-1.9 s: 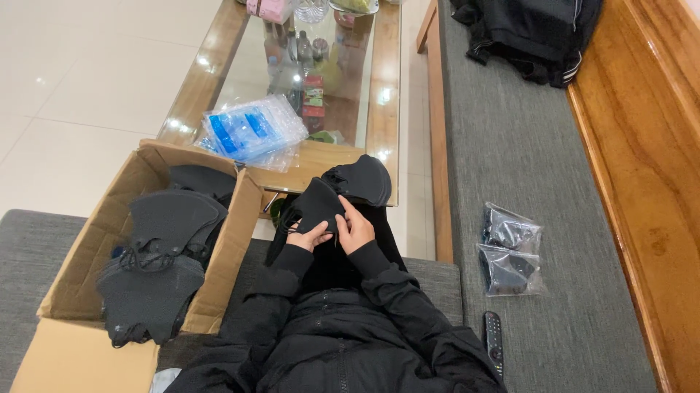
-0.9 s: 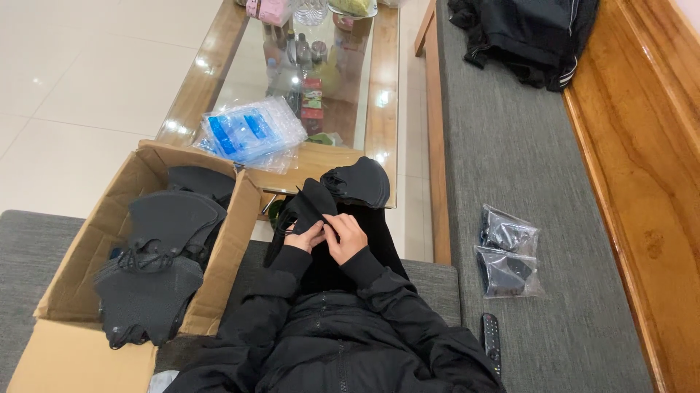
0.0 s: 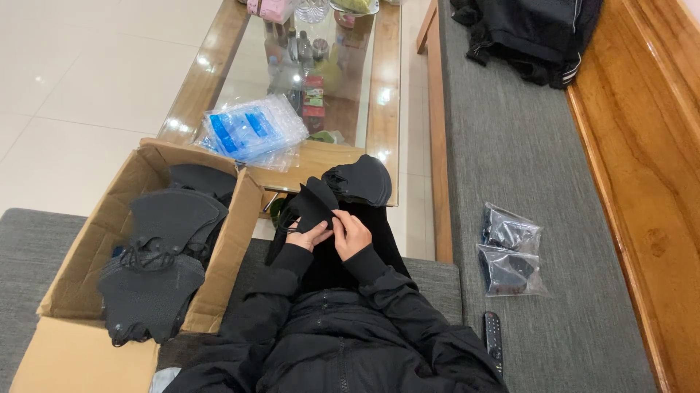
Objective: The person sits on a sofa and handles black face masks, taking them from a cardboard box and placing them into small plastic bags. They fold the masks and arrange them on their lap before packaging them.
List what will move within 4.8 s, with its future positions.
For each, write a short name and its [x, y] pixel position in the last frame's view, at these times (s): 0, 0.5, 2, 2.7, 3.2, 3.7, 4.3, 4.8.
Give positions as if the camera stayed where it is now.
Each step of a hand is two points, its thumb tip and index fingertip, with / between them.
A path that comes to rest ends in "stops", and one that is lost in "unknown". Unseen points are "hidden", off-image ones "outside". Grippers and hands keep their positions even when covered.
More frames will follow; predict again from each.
black face mask: [314, 203] [313, 203] [312, 204] [311, 203] [312, 204] [310, 203] [318, 193] [357, 172]
left hand: [331, 222]/[321, 213] [330, 220]/[320, 217] [320, 221]/[298, 220] [320, 221]/[298, 220] [326, 220]/[304, 217] [325, 218]/[318, 219] [322, 219]/[319, 215] [322, 221]/[321, 212]
right hand: [335, 219]/[332, 211] [334, 218]/[330, 215] [377, 189]/[383, 178] [375, 189]/[381, 178] [332, 207]/[333, 199] [324, 216]/[328, 210] [333, 204]/[338, 200] [371, 181]/[376, 180]

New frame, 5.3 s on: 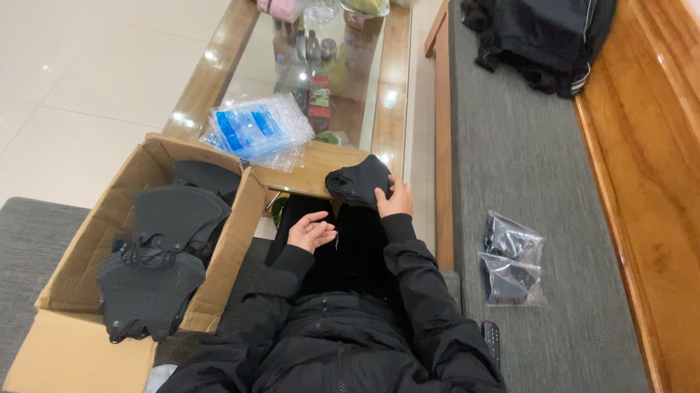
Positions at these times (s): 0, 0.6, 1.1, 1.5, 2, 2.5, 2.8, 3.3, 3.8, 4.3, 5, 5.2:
stack of black face masks: [358, 184] [352, 185] [361, 169] [360, 170] [361, 175] [362, 174] [363, 175] [365, 177] [367, 175] [368, 175] [366, 171] [361, 185]
left hand: [326, 223]/[326, 213] [322, 215]/[322, 207] [352, 175]/[345, 139] [357, 182]/[361, 146] [356, 187]/[359, 160] [353, 182]/[360, 164] [355, 181]/[361, 164] [356, 185]/[366, 164] [351, 186]/[371, 159] [354, 185]/[371, 158] [362, 180]/[346, 147] [367, 182]/[332, 161]
right hand: [378, 189]/[390, 178] [369, 192]/[390, 181] [360, 183]/[373, 171] [361, 184]/[370, 172] [366, 189]/[377, 170] [367, 187]/[373, 170] [370, 188]/[379, 170] [372, 191]/[379, 173] [370, 190]/[378, 171] [373, 190]/[375, 175] [370, 190]/[377, 180] [365, 195]/[370, 186]

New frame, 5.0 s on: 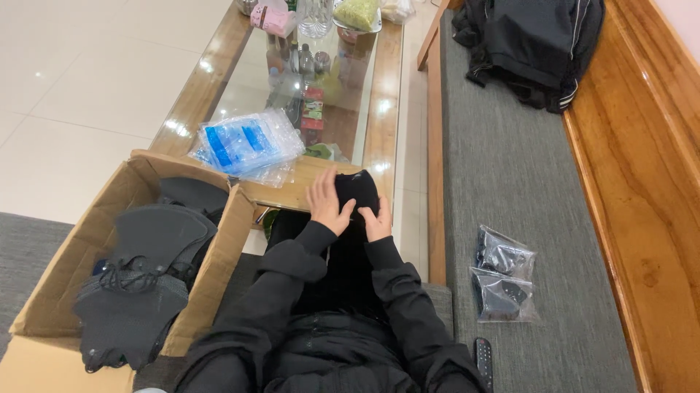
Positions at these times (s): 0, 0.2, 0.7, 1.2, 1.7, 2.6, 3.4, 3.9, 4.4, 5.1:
stack of black face masks: [354, 191] [349, 205] [347, 208] [361, 207] [362, 212] [360, 212] [382, 209] [358, 207] [354, 216] [359, 214]
clear plastic bag with blue print: hidden hidden hidden hidden [253, 141] [251, 143] [316, 184] [313, 180] [325, 173] [342, 190]
left hand: [352, 198]/[335, 166] [357, 201]/[322, 178] [339, 197]/[334, 188] [331, 187]/[313, 167] [268, 156]/[263, 138] [268, 167]/[265, 168] [327, 217]/[328, 205] [329, 205]/[326, 205] [332, 205]/[331, 205] [354, 235]/[353, 224]
right hand: [360, 207]/[367, 198] [356, 213]/[360, 203] [349, 216]/[354, 209] [361, 212]/[367, 207] [367, 219]/[373, 213] [363, 218]/[368, 212] [382, 213]/[391, 205] [357, 208]/[370, 201] [350, 216]/[360, 209] [358, 210]/[372, 202]

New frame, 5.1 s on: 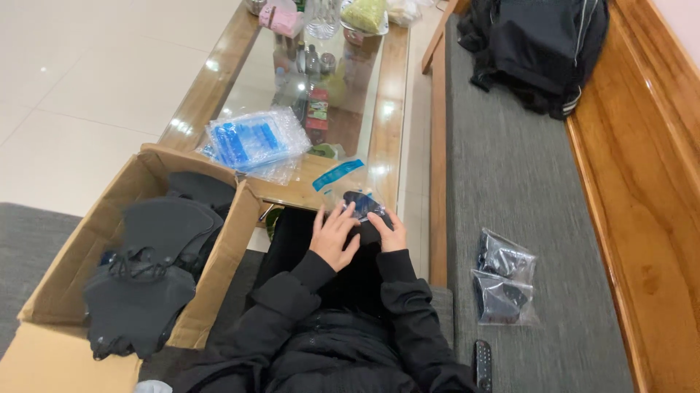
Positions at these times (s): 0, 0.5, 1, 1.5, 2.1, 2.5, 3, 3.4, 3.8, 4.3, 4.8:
stack of black face masks: [364, 215] [341, 229] [334, 217] [332, 216] [343, 225] [344, 249] [322, 227] [348, 198] [371, 181] [379, 187] [464, 271]
clear plastic bag with blue print: [348, 191] [322, 209] [329, 214] [329, 215] [343, 225] [345, 248] [322, 226] [348, 198] [371, 181] [379, 187] [469, 274]
left hand: [359, 236]/[358, 225] [329, 222]/[323, 213] [341, 231]/[339, 228] [336, 235]/[330, 234] [322, 231]/[331, 226] [340, 245]/[338, 234] [312, 214]/[322, 214] [324, 227]/[323, 213] [323, 227]/[327, 216] [322, 228]/[327, 218] [314, 228]/[322, 218]
right hand: [363, 211]/[377, 204] [354, 222]/[358, 212] [351, 222]/[361, 211] [346, 226]/[357, 215] [362, 222]/[365, 218] [359, 234]/[362, 219] [355, 218]/[399, 195] [354, 201]/[370, 186] [374, 189]/[390, 178] [382, 195]/[398, 185] [462, 272]/[482, 278]

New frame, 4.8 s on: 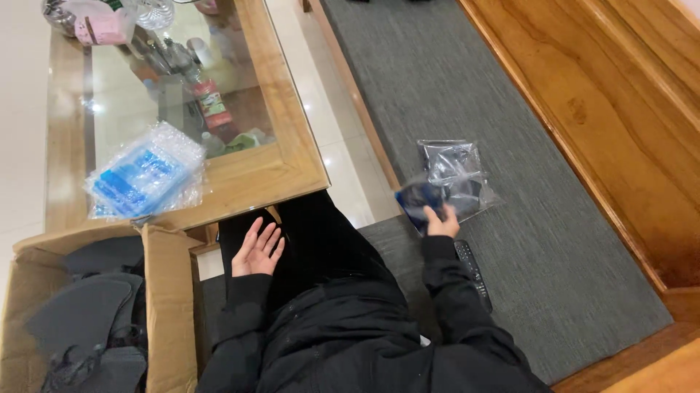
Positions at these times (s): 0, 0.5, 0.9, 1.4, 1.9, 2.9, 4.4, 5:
stack of black face masks: [421, 202] [458, 227] [466, 225] [471, 214] [469, 223] stops
clear plastic bag with blue print: [427, 202] [464, 225] [473, 224] [476, 212] [475, 221] stops
stack of black face masks: [85, 319] [85, 319] [85, 319] [85, 319] [85, 319] [85, 319] [109, 287] [80, 303]
left hand: [254, 234]/[260, 219] [260, 231]/[265, 218] [257, 229]/[264, 216] [259, 228]/[266, 216] [262, 231]/[266, 219] [17, 333]/outside [101, 288]/[52, 271] [74, 294]/[47, 290]
right hand: [421, 203]/[441, 199] [458, 233]/[478, 234] [467, 232]/[482, 232] [471, 221]/[486, 220] [475, 225]/[511, 222] [303, 250]/[293, 250] stops

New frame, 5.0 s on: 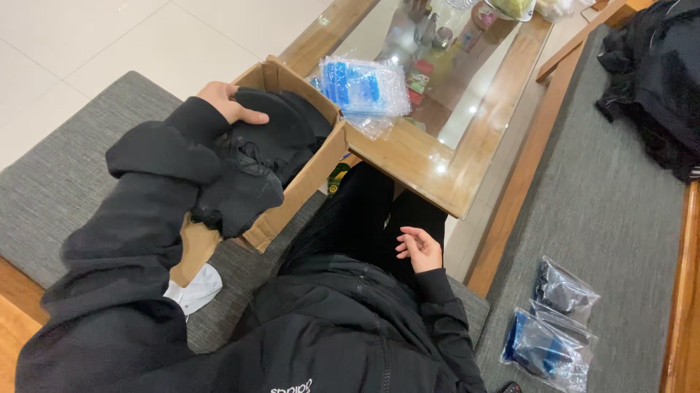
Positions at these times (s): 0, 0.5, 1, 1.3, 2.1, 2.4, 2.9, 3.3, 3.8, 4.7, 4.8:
stack of black face masks: [268, 129] [258, 99] [357, 34] [445, 152] [433, 168] [433, 170] [432, 173] [397, 185] [390, 185] stops
left hand: [268, 120]/[253, 102] [248, 96]/[244, 71] [351, 46]/outside [449, 156]/[462, 138] [429, 173]/[459, 142] [428, 175]/[459, 145] [431, 186]/[438, 143] [411, 199]/[401, 192] [399, 200]/[391, 190] stops
right hand: [405, 237]/[401, 230] [405, 236]/[399, 231] [411, 225]/[405, 220] [436, 188]/[483, 163] [432, 181]/[454, 166] [431, 184]/[446, 169] [432, 189]/[443, 176] [412, 195]/[425, 184] [406, 202]/[432, 182] stops

